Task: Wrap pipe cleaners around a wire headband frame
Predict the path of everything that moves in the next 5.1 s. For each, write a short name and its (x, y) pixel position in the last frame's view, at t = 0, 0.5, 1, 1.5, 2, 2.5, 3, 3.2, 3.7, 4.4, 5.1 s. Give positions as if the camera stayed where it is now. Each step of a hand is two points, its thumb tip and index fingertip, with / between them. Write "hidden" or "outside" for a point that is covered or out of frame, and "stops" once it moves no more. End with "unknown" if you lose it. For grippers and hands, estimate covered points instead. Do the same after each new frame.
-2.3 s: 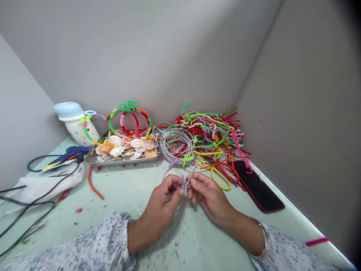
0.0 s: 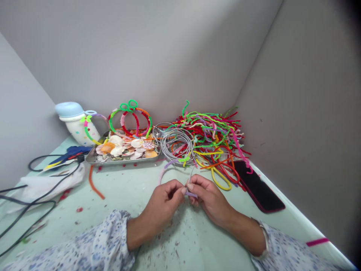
wire headband wrapped in pastel pipe cleaners: (177, 171) (178, 171) (179, 170) (177, 171) (177, 171) (178, 171) (180, 171) (181, 171) (185, 172) (187, 172) (183, 171)
left hand: (187, 189)/(184, 201) (186, 190)/(185, 199) (185, 189)/(187, 196) (182, 190)/(182, 193) (182, 188)/(182, 192) (183, 189)/(183, 193) (184, 190)/(184, 193) (186, 191)/(184, 194) (186, 192)/(183, 195) (186, 193)/(183, 196) (183, 188)/(182, 192)

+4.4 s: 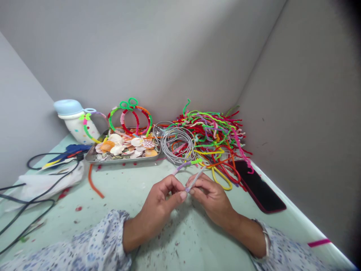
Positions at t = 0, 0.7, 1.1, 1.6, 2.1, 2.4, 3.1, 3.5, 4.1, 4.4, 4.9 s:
left hand: (187, 193)/(183, 196) (183, 187)/(182, 191) (183, 189)/(183, 192) (183, 190)/(183, 194) (186, 190)/(186, 193) (186, 190)/(186, 194) (187, 191)/(186, 192) (187, 191)/(189, 191) (186, 190)/(190, 191) (186, 190)/(189, 189) (187, 190)/(192, 192)
right hand: (188, 188)/(187, 192) (191, 188)/(189, 196) (188, 187)/(187, 194) (186, 186)/(187, 194) (188, 187)/(189, 193) (188, 187)/(190, 191) (189, 187)/(188, 189) (190, 184)/(188, 187) (191, 179)/(191, 188) stops

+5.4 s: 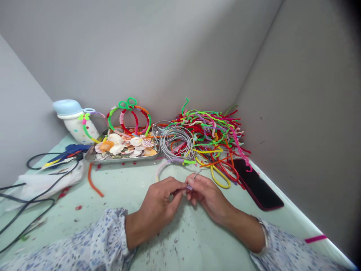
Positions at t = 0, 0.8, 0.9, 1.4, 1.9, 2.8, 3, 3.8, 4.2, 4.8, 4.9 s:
left hand: (182, 192)/(190, 192) (181, 190)/(185, 191) (181, 190)/(184, 190) (181, 188)/(184, 190) (182, 187)/(185, 192) (184, 188)/(185, 192) (184, 187)/(184, 190) (184, 188)/(184, 192) (179, 183)/(179, 185) (181, 186)/(183, 188) (181, 186)/(183, 189)
right hand: (188, 179)/(187, 187) (186, 187)/(185, 188) (186, 187)/(185, 189) (185, 185)/(186, 190) (187, 187)/(189, 190) (185, 188)/(188, 190) (186, 186)/(187, 190) (188, 186)/(187, 190) (194, 179)/(193, 186) (187, 179)/(185, 191) (186, 180)/(185, 191)

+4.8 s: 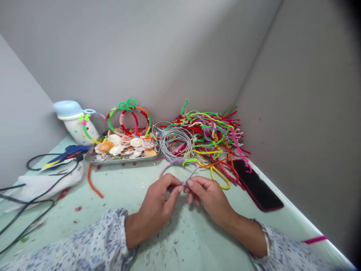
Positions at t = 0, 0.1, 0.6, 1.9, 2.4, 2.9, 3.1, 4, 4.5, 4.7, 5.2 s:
wire headband wrapped in pastel pipe cleaners: (180, 169) (180, 169) (180, 169) (182, 170) (181, 170) (180, 172) (179, 173) (180, 170) (185, 171) (189, 172) (202, 184)
left hand: (181, 187)/(183, 189) (180, 187)/(183, 190) (182, 190)/(185, 193) (185, 190)/(187, 192) (181, 189)/(186, 194) (182, 193)/(191, 190) (181, 195)/(189, 192) (181, 187)/(183, 189) (183, 187)/(185, 191) (185, 188)/(186, 192) (191, 193)/(188, 197)
right hand: (187, 180)/(185, 192) (186, 180)/(185, 192) (189, 177)/(186, 188) (188, 178)/(190, 187) (187, 178)/(190, 189) (188, 177)/(192, 190) (189, 177)/(191, 190) (185, 183)/(185, 188) (187, 183)/(186, 187) (188, 184)/(186, 188) (192, 189)/(188, 186)

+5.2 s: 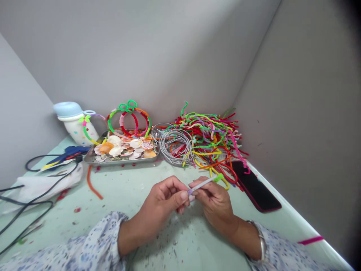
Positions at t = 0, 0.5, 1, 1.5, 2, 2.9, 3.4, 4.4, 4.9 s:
wire headband wrapped in pastel pipe cleaners: (201, 184) (195, 174) (178, 164) (186, 164) (192, 164) (182, 150) (185, 153) (182, 153) (182, 153)
left hand: (190, 194)/(188, 197) (184, 185)/(182, 186) (184, 192)/(186, 193) (185, 191)/(186, 190) (171, 177)/(169, 178) (167, 163)/(168, 168) (171, 174)/(175, 170) (167, 167)/(166, 171) (169, 171)/(170, 167)
right hand: (191, 189)/(187, 187) (192, 184)/(190, 191) (187, 184)/(188, 194) (189, 185)/(191, 190) (198, 173)/(199, 178) (197, 168)/(192, 168) stops

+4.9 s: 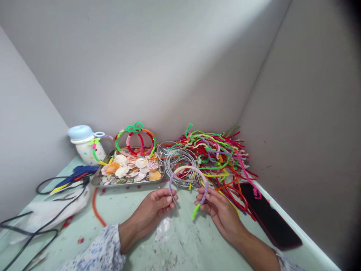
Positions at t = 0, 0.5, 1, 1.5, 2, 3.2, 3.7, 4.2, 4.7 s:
right hand: (204, 193)/(200, 191) (205, 194)/(201, 191) (203, 198)/(200, 192) (201, 200)/(199, 191) (201, 199)/(199, 191) (213, 181)/(210, 180) (215, 163)/(211, 164) (224, 164)/(219, 162) (238, 148)/(235, 151)

